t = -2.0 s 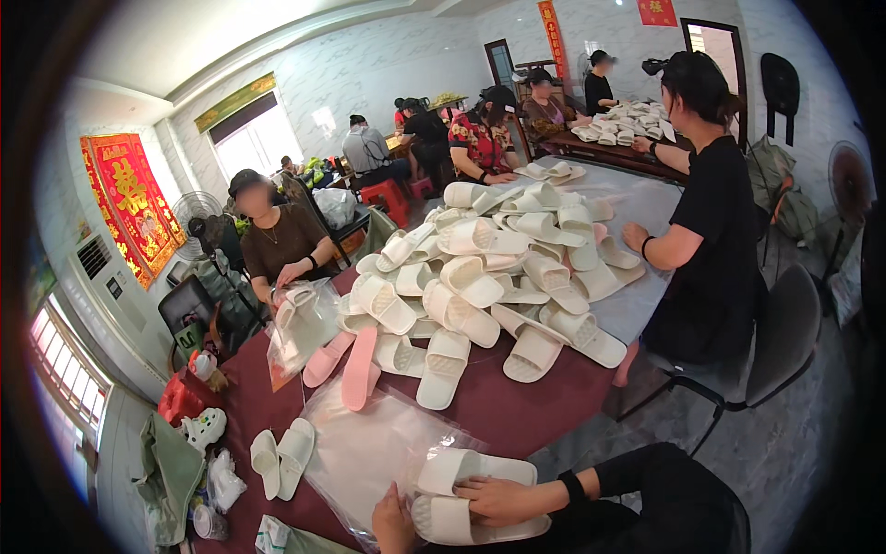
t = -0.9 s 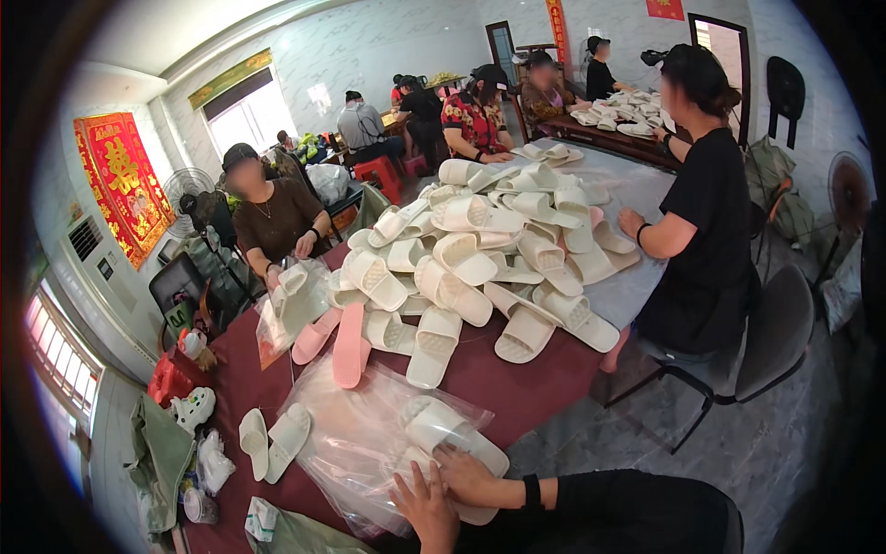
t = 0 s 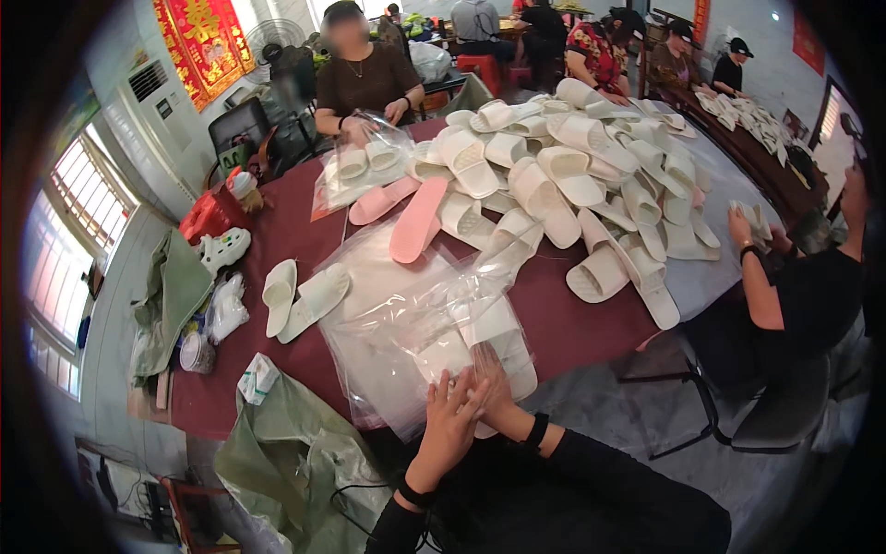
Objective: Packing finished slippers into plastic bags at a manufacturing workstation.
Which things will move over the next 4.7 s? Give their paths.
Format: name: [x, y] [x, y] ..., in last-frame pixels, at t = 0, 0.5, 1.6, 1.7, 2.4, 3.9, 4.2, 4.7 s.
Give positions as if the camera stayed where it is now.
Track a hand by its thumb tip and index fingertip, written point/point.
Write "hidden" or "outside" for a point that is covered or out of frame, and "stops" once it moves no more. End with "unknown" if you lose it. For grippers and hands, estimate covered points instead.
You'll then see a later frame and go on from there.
pair of white slippers: [478, 360] [469, 366] [470, 367] [474, 368] [471, 374] [474, 376] [467, 376] [469, 363]
clear plastic bag: [443, 321] [453, 322] [411, 332] [413, 333] [423, 324] [421, 341] [425, 341] [425, 332]
left hand: [476, 413]/[487, 382] [435, 402]/[417, 371] [405, 326]/[379, 304] [402, 325]/[375, 305] [414, 310]/[398, 278] [435, 346]/[426, 305] [399, 312]/[388, 289] [463, 400]/[456, 354]
right hand: [456, 384]/[467, 360] [463, 374]/[466, 352] [462, 388]/[460, 369] [462, 390]/[460, 372] [474, 397]/[476, 391] [473, 393]/[472, 379] [474, 402]/[468, 390] [461, 384]/[465, 377]

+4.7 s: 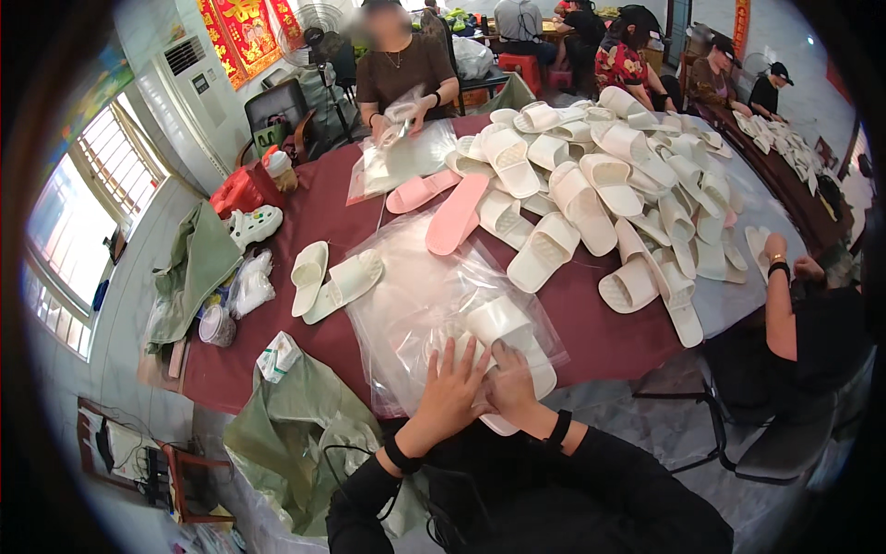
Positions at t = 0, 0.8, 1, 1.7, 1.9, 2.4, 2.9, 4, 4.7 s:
pair of white slippers: [496, 360] [475, 345] [481, 350] [482, 362] [482, 362] [469, 369] [499, 381] [392, 495] [384, 400]
clear plastic bag: [457, 325] [461, 331] [470, 332] [479, 347] [479, 347] [480, 363] [500, 374] [411, 496] [407, 399]
green woven sack: [302, 440] [302, 440] [302, 440] [302, 440] [302, 440] [302, 440] [302, 440] [302, 440] [321, 453]
left hand: [486, 397]/[486, 351] [504, 416]/[522, 387] [497, 418]/[512, 390] [454, 413]/[428, 392] [449, 408]/[439, 410] [343, 357]/[345, 378] [308, 379]/[294, 413] [453, 541]/[447, 541] [357, 475]/[324, 464]
right hand: [485, 381]/[489, 374] [466, 376]/[472, 362] [466, 376]/[470, 359] [562, 361]/[592, 340] [552, 368]/[556, 360] [574, 281]/[564, 300] [636, 276]/[645, 306] [483, 492]/[461, 476] [463, 432]/[461, 392]

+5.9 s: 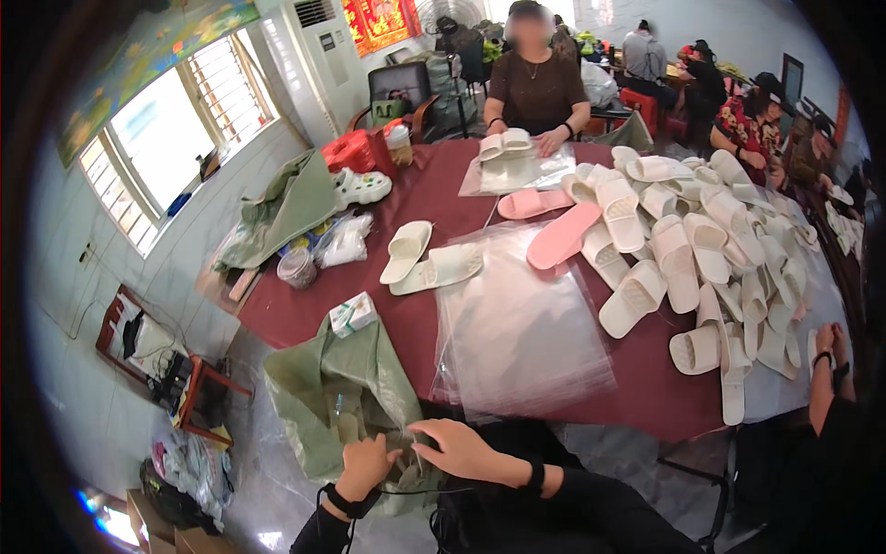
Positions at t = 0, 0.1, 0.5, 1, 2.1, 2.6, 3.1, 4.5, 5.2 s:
white slipper: [633, 299] [633, 299] [633, 299] [633, 299] [633, 299] [633, 299] [630, 294] [640, 334] [640, 334]
cream slipper: [674, 263] [674, 263] [674, 263] [674, 263] [674, 263] [674, 263] [674, 263] [677, 297] [661, 322]
left hand: [399, 453]/[382, 446] [406, 450]/[389, 446] [489, 403]/[492, 385] [483, 397]/[493, 381] [521, 392]/[524, 376] [525, 380]/[523, 360] [528, 380]/[526, 359] [523, 380]/[522, 360] [521, 383]/[520, 363]
right hand: [417, 447]/[413, 428] [447, 436]/[445, 419] [448, 478]/[443, 456] [449, 488]/[440, 464] [565, 396]/[572, 381] [609, 351]/[630, 336] [616, 304]/[616, 309] [712, 336]/[716, 320] [670, 352]/[684, 342]

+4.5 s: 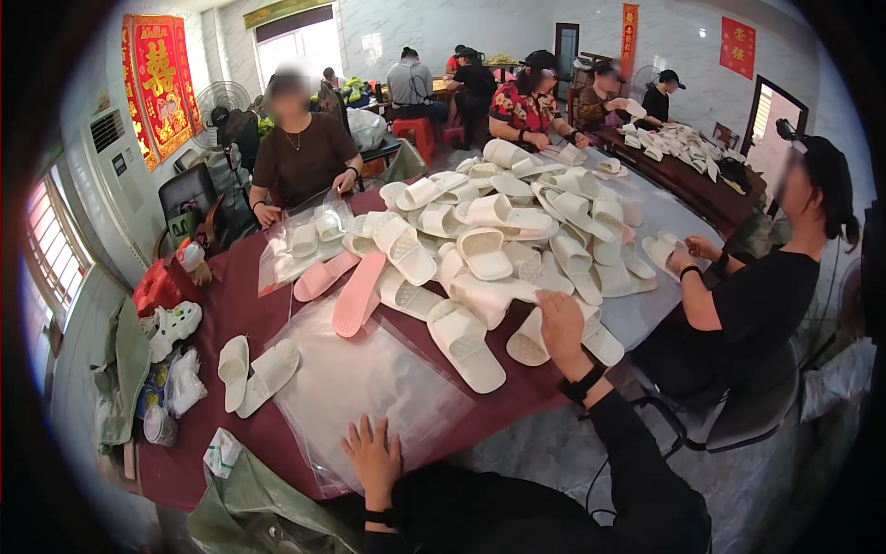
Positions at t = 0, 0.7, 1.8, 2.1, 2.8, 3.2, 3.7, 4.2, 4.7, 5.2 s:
white slipper: [465, 346] [465, 346] [457, 354] [468, 328] [435, 309] [383, 397] [347, 423] [390, 401] [356, 383] [356, 383]
cream slipper: [494, 294] [493, 320] [497, 326] [475, 337] [470, 331] [447, 397] [422, 462] [321, 432] [351, 452] [347, 425]
white slipper: hidden hidden hidden hidden [401, 346] [401, 346] [401, 346] [401, 346] [401, 346] [422, 311]
left hand: [395, 438]/[383, 421] [395, 441]/[383, 424] [401, 438]/[388, 421] [402, 439]/[389, 422] [400, 438]/[387, 419] [371, 437]/[333, 425] [378, 453]/[361, 434] [320, 468]/[287, 463] [349, 476]/[322, 466] [359, 456]/[347, 444]
right hand: [546, 309]/[541, 294] [514, 343]/[523, 327] [468, 355]/[473, 343] [477, 355]/[472, 337] [448, 357]/[433, 327] [423, 433]/[382, 435] [399, 462]/[362, 471] [391, 439]/[368, 408] [387, 399]/[379, 360] [446, 359]/[443, 316]

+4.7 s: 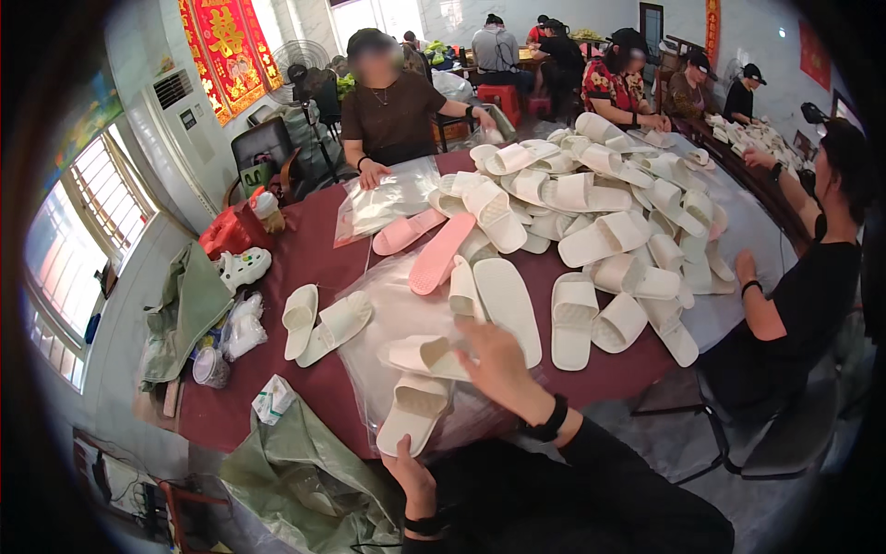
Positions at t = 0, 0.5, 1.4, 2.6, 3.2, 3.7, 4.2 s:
white slipper: [432, 357] [432, 357] [432, 357] [432, 357] [415, 354] [431, 336] [441, 383]
cream slipper: [414, 414] [413, 385] [406, 379] [411, 376] [412, 373] [433, 369] [519, 406]
clear plastic bag: [401, 332] [401, 332] [401, 332] [401, 332] [401, 332] [401, 332] [378, 372]
white slipper: [507, 307] [516, 278] [518, 192] hidden hidden hidden hidden
left hand: [404, 438]/[377, 424] [418, 418]/[407, 404] [414, 416]/[405, 404] [420, 413]/[410, 405] [419, 408]/[416, 400] [461, 414]/[459, 406] [463, 426]/[458, 407]
right hand: [459, 363]/[458, 323] [523, 331]/[526, 286] [545, 203]/[527, 183] [578, 352]/[561, 333] [496, 380]/[485, 360] [428, 362]/[425, 344] [524, 405]/[508, 375]

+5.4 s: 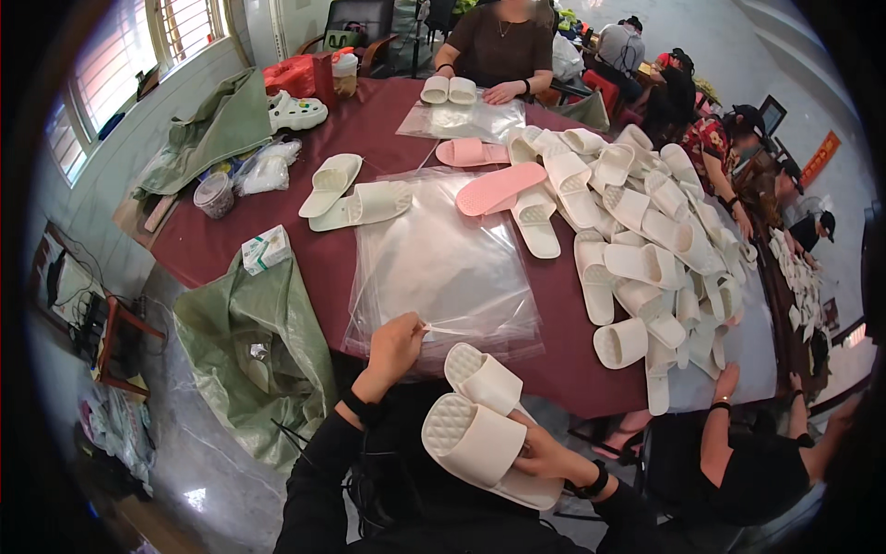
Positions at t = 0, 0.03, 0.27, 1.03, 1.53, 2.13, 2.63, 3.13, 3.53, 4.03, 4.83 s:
white slipper: [487, 384] [487, 384] [488, 379] [515, 337] [512, 322] [493, 333] [492, 304] [511, 305] stops
cream slipper: [490, 450] [490, 451] [488, 446] [479, 388] [462, 348] [442, 367] [434, 325] [453, 315] [464, 312] [461, 308] [461, 304]
clear plastic bag: [443, 270] [443, 271] [446, 268] [448, 267] [470, 281] [472, 287] [479, 305] [494, 302] [497, 296] [491, 286] [490, 297]
left hand: [426, 329]/[418, 328] [426, 329]/[418, 329] [421, 324]/[418, 323] [442, 337]/[447, 320] [453, 357]/[468, 340] [468, 356]/[486, 331] [478, 395]/[506, 378] [486, 410]/[518, 400] [450, 379]/[468, 345] [425, 351]/[435, 337] [420, 337]/[422, 325]
right hand: [502, 460]/[485, 427] [502, 460]/[485, 427] [500, 454]/[484, 420] [477, 375]/[475, 352] [468, 352]/[474, 336] [449, 367]/[454, 345] [443, 355]/[449, 329] [469, 356]/[480, 337] [468, 313]/[483, 299] [462, 316]/[474, 306] [447, 370]/[451, 333]

